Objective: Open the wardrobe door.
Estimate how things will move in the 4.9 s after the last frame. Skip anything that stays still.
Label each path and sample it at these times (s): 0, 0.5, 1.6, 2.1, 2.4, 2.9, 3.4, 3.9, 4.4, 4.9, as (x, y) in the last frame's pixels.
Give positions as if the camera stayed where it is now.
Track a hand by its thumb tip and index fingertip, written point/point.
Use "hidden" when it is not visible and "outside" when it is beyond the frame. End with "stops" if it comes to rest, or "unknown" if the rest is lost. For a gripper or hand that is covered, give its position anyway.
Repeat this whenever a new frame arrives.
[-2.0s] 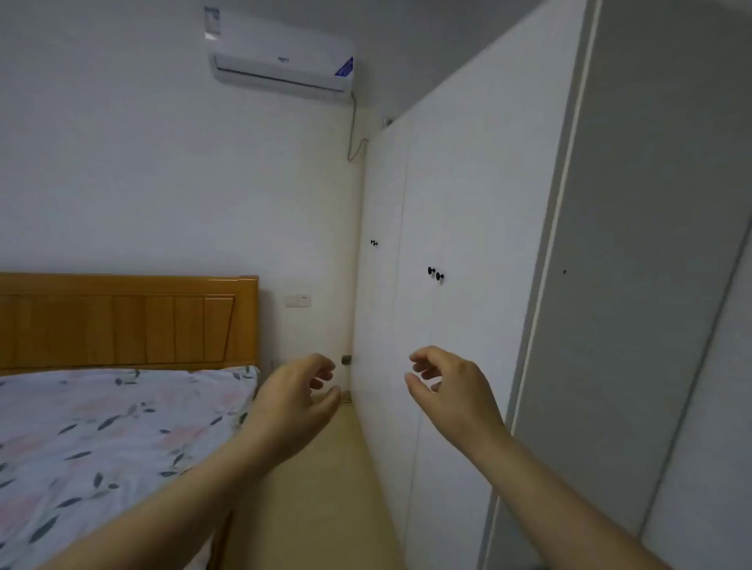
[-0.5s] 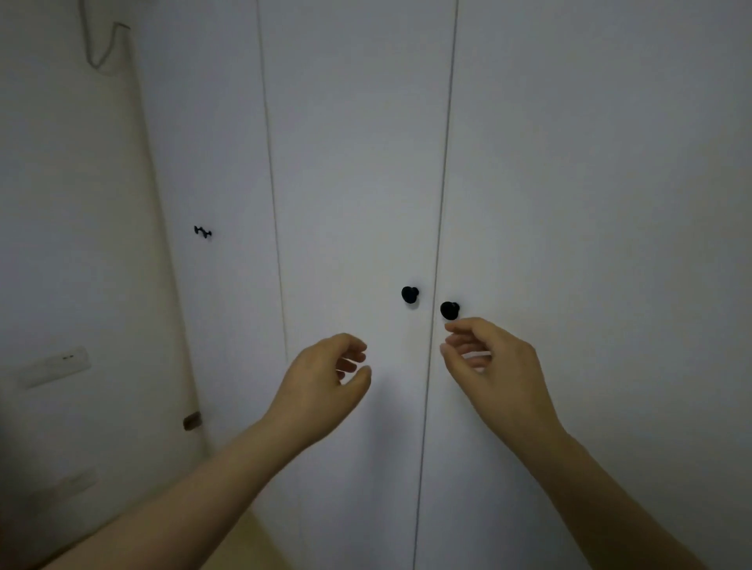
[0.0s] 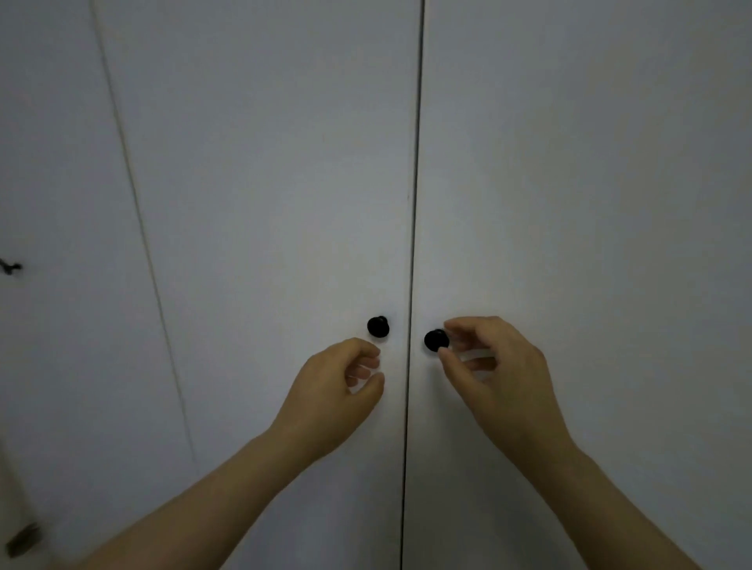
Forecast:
white wardrobe door with black knob: (587, 317) (587, 317) (621, 379) (608, 417) (648, 485) outside hidden hidden hidden hidden
left hand: (377, 370)/(381, 355) (348, 395)/(358, 379) (335, 401)/(348, 384) (375, 469)/(383, 444) outside outside unknown
right hand: (441, 349)/(443, 326) (425, 368)/(445, 336) (404, 380)/(425, 367) (396, 459)/(445, 455) (459, 559)/outside unknown

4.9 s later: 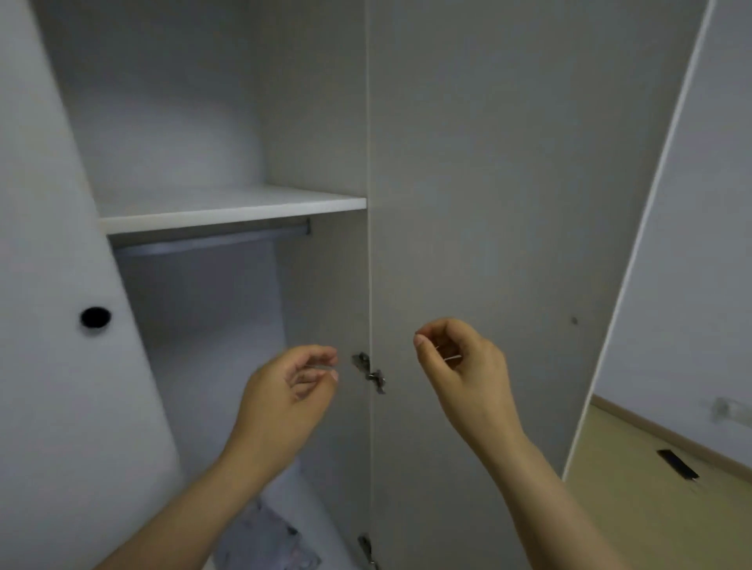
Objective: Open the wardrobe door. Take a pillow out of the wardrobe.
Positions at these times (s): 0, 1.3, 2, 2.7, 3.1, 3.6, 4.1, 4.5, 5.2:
white wardrobe door with black knob: (65, 341) outside outside outside hidden hidden hidden outside outside
left hand: (333, 373)/(341, 357) (103, 323)/(111, 316) (20, 414)/(44, 397) outside unknown
right hand: (421, 338)/(418, 348) (185, 349)/(182, 337) (111, 452)/(95, 450) outside unknown

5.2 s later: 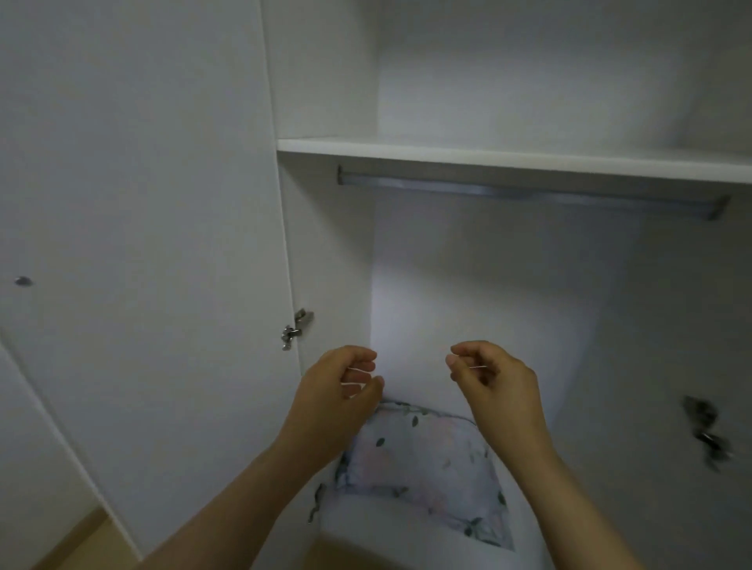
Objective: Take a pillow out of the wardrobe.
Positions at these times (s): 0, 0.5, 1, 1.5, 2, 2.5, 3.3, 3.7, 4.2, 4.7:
floral pillow: (421, 464) (421, 464) (421, 464) (421, 464) (421, 464) (414, 453) (413, 455) (415, 458) (417, 468) (423, 440)
left hand: (376, 373)/(377, 352) (429, 358)/(431, 343) (414, 403)/(414, 389) (429, 444)/(424, 430) (416, 473)/(410, 456) (406, 487)/(401, 458) (408, 470)/(401, 465) (406, 454)/(403, 460) (411, 426)/(404, 435) (418, 381)/(406, 396)
right hand: (451, 357)/(450, 351) (496, 362)/(497, 355) (472, 423)/(480, 414) (468, 452)/(476, 437) (444, 478)/(454, 458) (425, 493)/(434, 465) (432, 475)/(433, 474) (437, 461)/(438, 467) (444, 438)/(447, 449) (453, 395)/(454, 389)

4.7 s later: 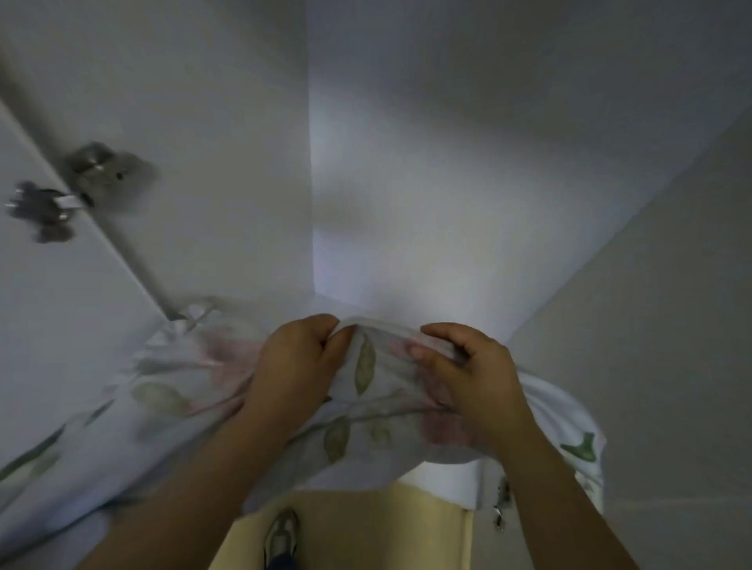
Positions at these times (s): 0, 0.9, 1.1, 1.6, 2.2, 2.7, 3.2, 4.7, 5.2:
white wardrobe door with black knob: (53, 317) (53, 317) (53, 317) (53, 317) outside hidden outside outside outside

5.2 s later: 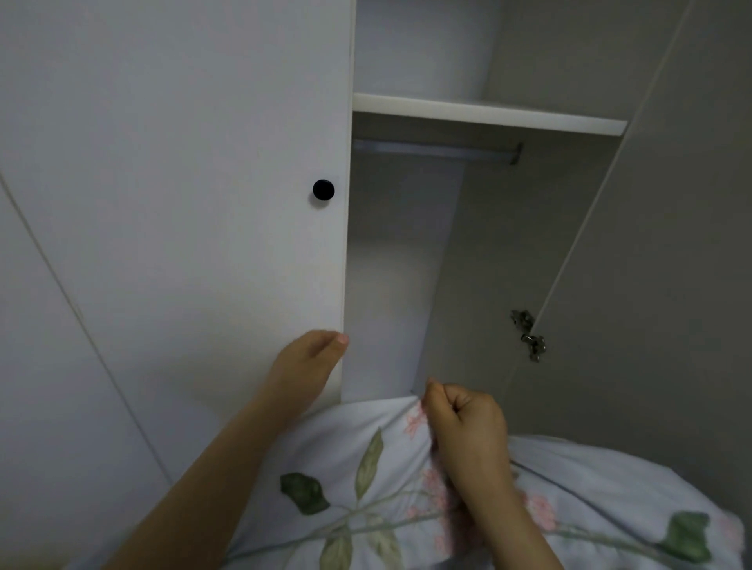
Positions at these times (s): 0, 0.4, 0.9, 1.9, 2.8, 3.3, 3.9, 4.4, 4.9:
white wardrobe door with black knob: (664, 294) (664, 294) (664, 294) outside (542, 281) (482, 227) (454, 222) (437, 221) (437, 221)
floral pillow: (411, 494) (400, 542) outside outside outside (265, 510) (283, 457) (287, 445) (246, 524)
left hand: (341, 333)/(345, 335) (381, 409)/(353, 463) (538, 462)/(491, 494) (590, 542)/(536, 554) (361, 460)/(321, 510) (288, 404)/(261, 449) (286, 371)/(268, 406) (278, 369)/(262, 400) (188, 439)/(179, 488)
right hand: (429, 382)/(455, 427) (452, 409)/(470, 464) (637, 505)/outside (726, 556)/outside (428, 439)/(456, 458) (360, 362)/(378, 371) (341, 335)/(360, 323) (341, 327)/(356, 311) (269, 405)/(296, 422)

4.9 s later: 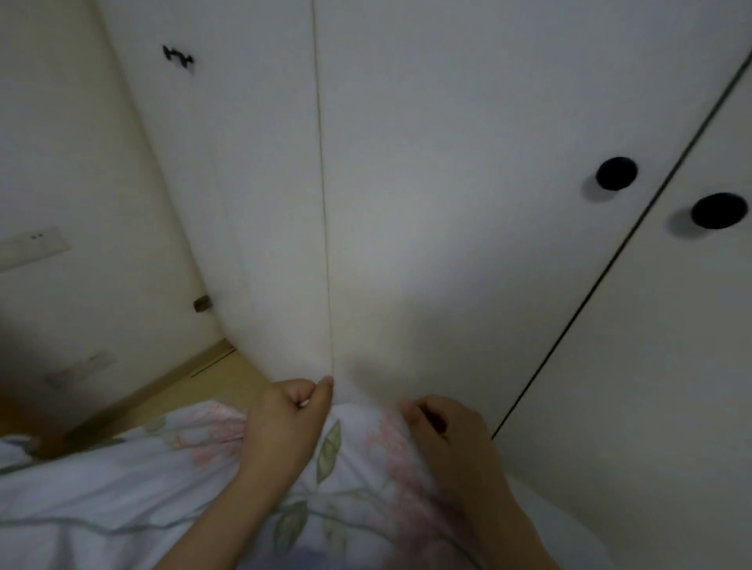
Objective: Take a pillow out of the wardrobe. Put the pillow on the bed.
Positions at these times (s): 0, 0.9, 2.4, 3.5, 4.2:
floral pillow: (323, 494) outside outside outside outside
left hand: (327, 378)/(296, 416) outside outside outside outside
right hand: (403, 400)/(420, 436) outside outside outside outside

